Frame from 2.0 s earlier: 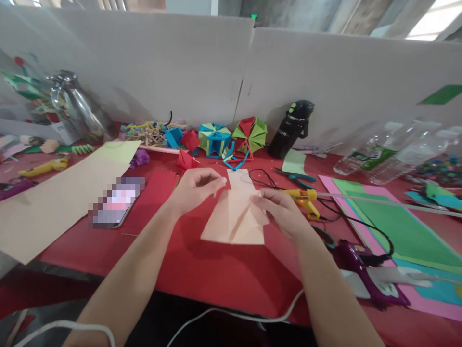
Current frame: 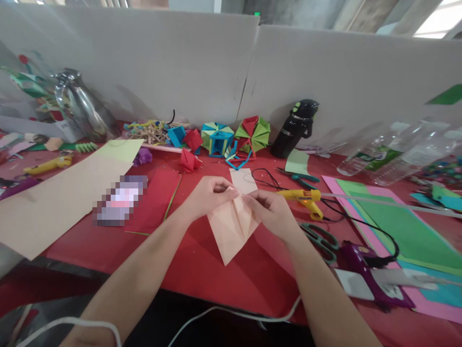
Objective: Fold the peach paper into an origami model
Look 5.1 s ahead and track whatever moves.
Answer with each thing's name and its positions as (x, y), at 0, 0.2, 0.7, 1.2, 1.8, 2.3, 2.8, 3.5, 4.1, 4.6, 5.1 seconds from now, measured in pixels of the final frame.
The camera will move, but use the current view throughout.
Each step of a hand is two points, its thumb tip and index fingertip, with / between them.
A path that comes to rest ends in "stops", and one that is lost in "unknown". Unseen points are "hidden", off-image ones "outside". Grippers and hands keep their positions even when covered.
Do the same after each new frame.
folded peach origami paper: (232, 224) (233, 220) (235, 210) (235, 192) (246, 203) (246, 205) (239, 201) (237, 198) (248, 187) (236, 175) (245, 205)
left hand: (239, 193)/(236, 193) (241, 191)/(237, 191) (235, 182)/(233, 182) (223, 170)/(221, 171) (240, 199)/(240, 193) (238, 198)/(239, 193) (231, 191)/(230, 186) (233, 193)/(231, 187) (237, 190)/(230, 170) (239, 184)/(232, 172) (229, 174)/(235, 176)
right hand: (243, 197)/(245, 206) (243, 195)/(240, 198) (238, 202)/(241, 191) (245, 194)/(247, 181) (243, 202)/(252, 179) (242, 202)/(251, 178) (249, 196)/(254, 179) (251, 197)/(250, 184) (270, 189)/(262, 190) (255, 186)/(257, 177) (262, 189)/(255, 185)

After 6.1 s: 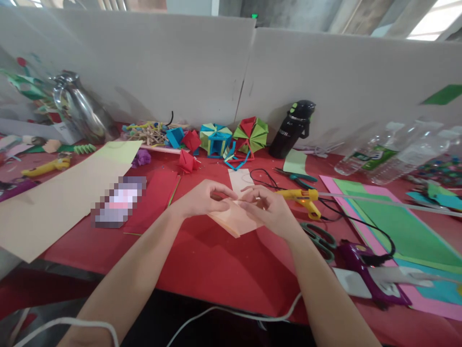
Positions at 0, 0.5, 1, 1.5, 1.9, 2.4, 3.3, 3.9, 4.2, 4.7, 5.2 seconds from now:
folded peach origami paper: (235, 217) (235, 216) (236, 218) (237, 208) (235, 203) (236, 201) (233, 207) (232, 215) (232, 213) (233, 212) (232, 203)
left hand: (232, 207)/(238, 200) (236, 202)/(237, 198) (237, 204)/(234, 197) (238, 197)/(241, 188) (227, 193)/(234, 191) (227, 192)/(233, 192) (228, 198)/(217, 201) (233, 206)/(218, 211) (234, 207)/(229, 210) unknown
right hand: (241, 203)/(247, 205) (241, 202)/(248, 204) (240, 202)/(247, 205) (243, 200)/(246, 189) (247, 203)/(238, 204) (245, 201)/(239, 195) (250, 188)/(252, 202) (246, 195)/(246, 200) (238, 206)/(240, 198) (240, 204)/(239, 197) (249, 198)/(249, 202)

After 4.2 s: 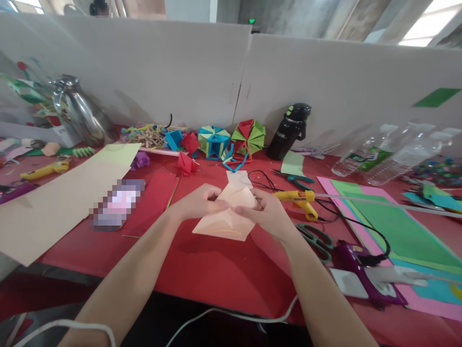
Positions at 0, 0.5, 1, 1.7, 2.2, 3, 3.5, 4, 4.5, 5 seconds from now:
folded peach origami paper: (229, 214) (230, 214) (230, 205) (230, 197) (232, 204) (233, 208) (234, 210) (236, 208) (234, 204) (226, 206)
right hand: (235, 208)/(237, 199) (236, 206)/(236, 199) (246, 200)/(246, 203) (258, 191)/(255, 191) (262, 188)/(260, 195) (253, 188)/(245, 193) (249, 189)/(246, 189) (239, 197)/(239, 189) (285, 178)/(288, 177) (246, 190)/(245, 203)

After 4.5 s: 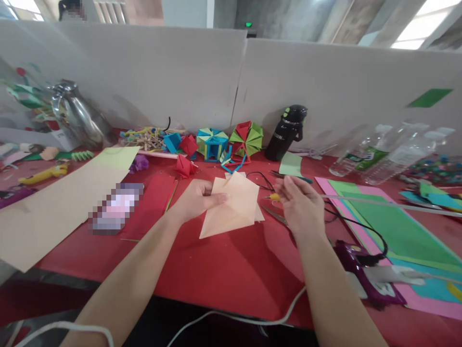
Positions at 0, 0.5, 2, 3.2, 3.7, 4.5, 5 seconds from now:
folded peach origami paper: (232, 205) (224, 208) (231, 202) (222, 224) (225, 211) (228, 208) (228, 207)
left hand: (230, 200)/(230, 198) (234, 202)/(231, 189) (230, 195)/(225, 194) (226, 200)/(220, 203) (127, 193)/(133, 168) (128, 199)/(135, 178) (107, 222)/(115, 199)
right hand: (282, 179)/(284, 178) (243, 191)/(242, 204) (255, 191)/(251, 194) (238, 207)/(240, 216) (242, 198)/(245, 208) (245, 195)/(248, 204) (243, 195)/(247, 204)

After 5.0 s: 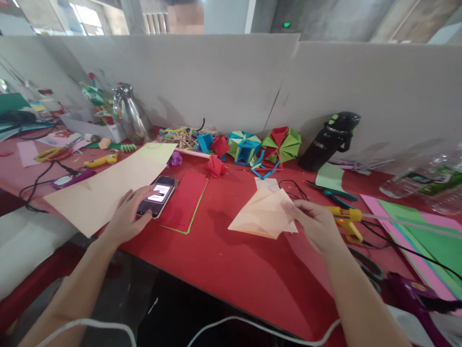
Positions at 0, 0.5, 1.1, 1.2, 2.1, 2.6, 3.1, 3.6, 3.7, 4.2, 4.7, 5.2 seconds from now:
folded peach origami paper: (263, 214) (263, 214) (263, 214) (263, 214) (261, 214) (261, 215) (260, 215) (261, 214) (261, 214) (282, 228) (292, 249) (282, 258)
left hand: (149, 210)/(157, 190) (145, 209)/(149, 193) (147, 210)/(152, 193) (147, 211)/(153, 194) (140, 210)/(144, 198) (143, 211)/(152, 198) (132, 214)/(145, 211) (130, 213)/(142, 210) (126, 212)/(140, 207) (128, 212)/(141, 208) (128, 213)/(140, 207) (188, 231)/(199, 217)
right hand: (283, 204)/(284, 214) (284, 203)/(284, 213) (285, 204)/(285, 213) (284, 204)/(285, 214) (282, 203)/(284, 216) (280, 203)/(283, 217) (279, 204)/(282, 216) (279, 204)/(283, 216) (280, 204)/(283, 216) (306, 215)/(304, 223) (322, 241)/(317, 246) (315, 248)/(310, 257)

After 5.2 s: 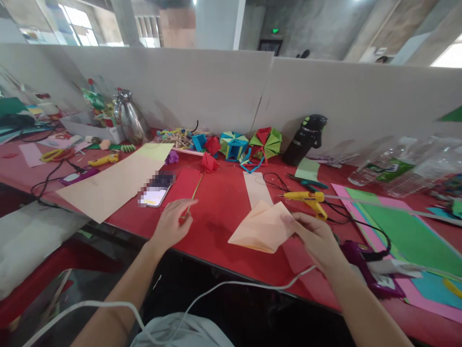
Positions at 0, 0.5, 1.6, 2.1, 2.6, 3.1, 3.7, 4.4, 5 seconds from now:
folded peach origami paper: (262, 228) (262, 230) (246, 225) (259, 218) (257, 213) (258, 212) (244, 237) (246, 239) (257, 238)
left hand: (187, 214)/(197, 202) (151, 216)/(149, 198) (248, 219)/(247, 205) (263, 214)/(262, 211) (255, 209)/(248, 207) (253, 206)/(250, 203) (261, 214)/(259, 215) (258, 214)/(258, 214) (259, 222)/(261, 214)
right hand: (284, 218)/(283, 226) (284, 219)/(283, 227) (265, 211)/(265, 222) (277, 215)/(278, 224) (280, 211)/(277, 218) (285, 210)/(280, 213) (264, 218)/(261, 223) (264, 218)/(263, 222) (273, 212)/(273, 220)

